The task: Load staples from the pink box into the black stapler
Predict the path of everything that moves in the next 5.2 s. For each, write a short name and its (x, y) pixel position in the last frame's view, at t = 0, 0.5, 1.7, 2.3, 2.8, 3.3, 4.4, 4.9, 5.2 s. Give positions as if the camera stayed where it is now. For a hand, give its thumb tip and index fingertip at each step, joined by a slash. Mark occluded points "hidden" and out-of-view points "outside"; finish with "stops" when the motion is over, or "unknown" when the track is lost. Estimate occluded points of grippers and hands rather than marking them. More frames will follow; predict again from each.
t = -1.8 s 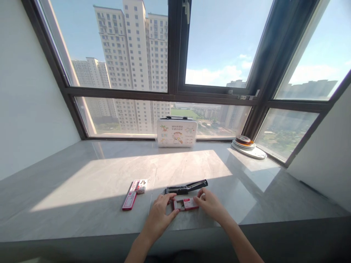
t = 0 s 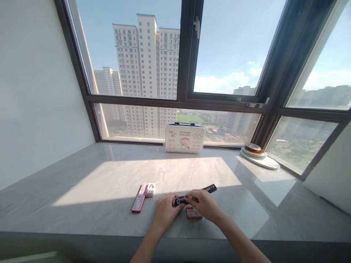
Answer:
black stapler: (194, 197) (194, 197) (186, 198) (203, 198) (192, 206) stops
pink staple box: (194, 213) (194, 213) (194, 213) (188, 212) (183, 212) (185, 219) stops
pink staple box: (138, 203) (138, 203) (138, 203) (138, 203) (138, 203) (140, 202) (186, 212) stops
pink staple box: (143, 189) (143, 189) (143, 189) (143, 189) (143, 189) (143, 189) hidden (145, 210) (178, 208)
left hand: (182, 204)/(180, 199) (182, 205)/(181, 200) (183, 205)/(181, 201) (192, 223)/(207, 215) (181, 225)/(183, 197) (139, 207)/(146, 196) (158, 193)/(161, 184) (145, 220)/(145, 211) (179, 219)/(177, 200)
right hand: (188, 200)/(186, 199) (183, 200)/(181, 197) (187, 198)/(188, 194) (199, 192)/(201, 192) (194, 202)/(190, 200) (198, 199)/(195, 198) (193, 204)/(195, 197) (193, 204)/(193, 198) (192, 205)/(192, 199)

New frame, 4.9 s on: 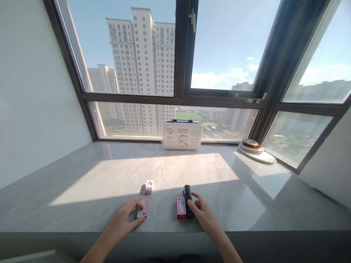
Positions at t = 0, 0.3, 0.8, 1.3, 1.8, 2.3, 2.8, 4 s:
black stapler: (188, 201) (188, 201) (189, 202) (189, 200) (191, 198) (234, 193) (238, 192) (238, 193)
pink staple box: (181, 216) (181, 216) (181, 216) (183, 215) (184, 212) (228, 203) (232, 202) (231, 203)
pink staple box: (181, 206) (181, 206) (181, 206) (183, 210) (184, 207) (228, 199) (232, 198) (232, 200)
pink staple box: (143, 207) (175, 204) (182, 204) (182, 203) (184, 201) (228, 195) (232, 194) (233, 195)
small white printed box: (149, 187) (149, 187) (149, 187) (168, 189) (182, 189) (221, 185) (227, 184) (225, 185)
left hand: (143, 216)/(143, 209) (176, 214)/(174, 197) (169, 194)/(168, 187) (166, 186)/(164, 196) (181, 186)/(181, 196) (220, 182)/(218, 190) (224, 181)/(222, 192) (183, 196)/(181, 184)
right hand: (190, 200)/(191, 194) (190, 200)/(190, 195) (192, 202)/(193, 194) (185, 220)/(187, 201) (188, 216)/(188, 202) (232, 209)/(227, 200) (240, 209)/(236, 195) unknown

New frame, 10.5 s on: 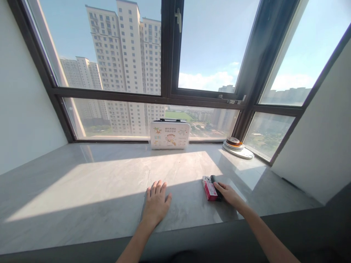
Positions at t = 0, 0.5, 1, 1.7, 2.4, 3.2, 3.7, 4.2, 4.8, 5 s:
black stapler: (217, 188) (168, 186) (181, 192) (180, 192) (180, 192) (182, 194) (165, 193) (179, 191) stops
pink staple box: (210, 197) hidden hidden (159, 195) (159, 195) (160, 196) (167, 201) (175, 208) (172, 205) (169, 205)
pink staple box: (211, 193) (159, 194) (154, 192) (149, 188) (137, 181) stops
pink staple box: (212, 189) (159, 190) (154, 188) (148, 184) (127, 209) (131, 196) stops
small white printed box: (206, 180) (161, 180) (160, 182) (167, 176) stops
left hand: (169, 194)/(167, 183) (163, 189)/(159, 180) (155, 190)/(152, 182) (151, 186)/(149, 181) (132, 206)/(133, 196) (165, 194)/(160, 182) (171, 215)/(171, 199) (167, 214)/(168, 199) (163, 212)/(163, 203) (162, 212)/(164, 202)
right hand: (212, 183)/(212, 189) (168, 183)/(168, 187) (181, 187)/(180, 194) (181, 187)/(179, 193) (181, 187)/(180, 193) (182, 188)/(183, 185) (163, 192)/(163, 188) unknown

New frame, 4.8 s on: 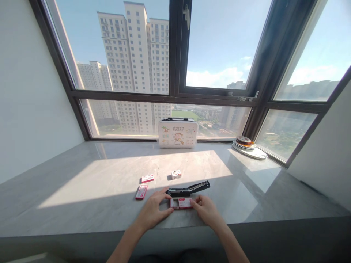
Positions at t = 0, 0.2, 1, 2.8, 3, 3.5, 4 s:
black stapler: (188, 190) (188, 190) (188, 190) (183, 191) (179, 190) (190, 191) (189, 191)
pink staple box: (182, 203) (178, 203) (173, 203) (184, 204) (184, 204) (169, 196) (145, 191)
left hand: (172, 209)/(172, 201) (172, 209)/(173, 200) (172, 209)/(173, 200) (178, 199)/(178, 200) (180, 203)/(179, 202) (172, 198)/(170, 199) (148, 190)/(146, 185)
right hand: (191, 199)/(194, 204) (182, 194)/(182, 196) (176, 191)/(176, 193) (187, 183)/(189, 183) (174, 189)/(179, 186) (185, 188)/(190, 187) (186, 189)/(191, 188)

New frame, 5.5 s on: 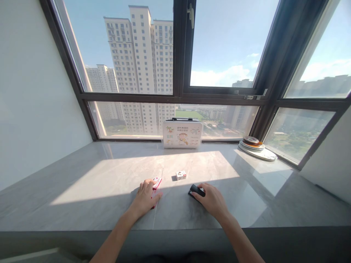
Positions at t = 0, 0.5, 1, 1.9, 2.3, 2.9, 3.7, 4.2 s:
black stapler: (197, 192) (199, 194) (201, 193) (188, 192) (184, 191) (168, 193) (153, 189) (154, 188)
pink staple box: (154, 196) hidden hidden hidden (178, 195) (162, 199) (148, 194) (147, 193)
pink staple box: (157, 183) (160, 182) (175, 177) hidden hidden hidden hidden hidden
small white printed box: (181, 175) (181, 175) (181, 175) (181, 182) (179, 181) (162, 184) (149, 181) (149, 180)
left hand: (159, 194)/(157, 185) (163, 190)/(163, 179) (177, 184)/(175, 168) (181, 189)/(182, 177) (175, 187)/(180, 180) (156, 191)/(162, 185) (142, 189)/(150, 180) (142, 184)/(147, 178)
right hand: (195, 193)/(198, 191) (199, 194)/(199, 195) (201, 192)/(200, 192) (188, 187)/(189, 186) (185, 186)/(184, 189) (167, 188)/(167, 190) (152, 184)/(151, 189) (159, 181)/(158, 184)

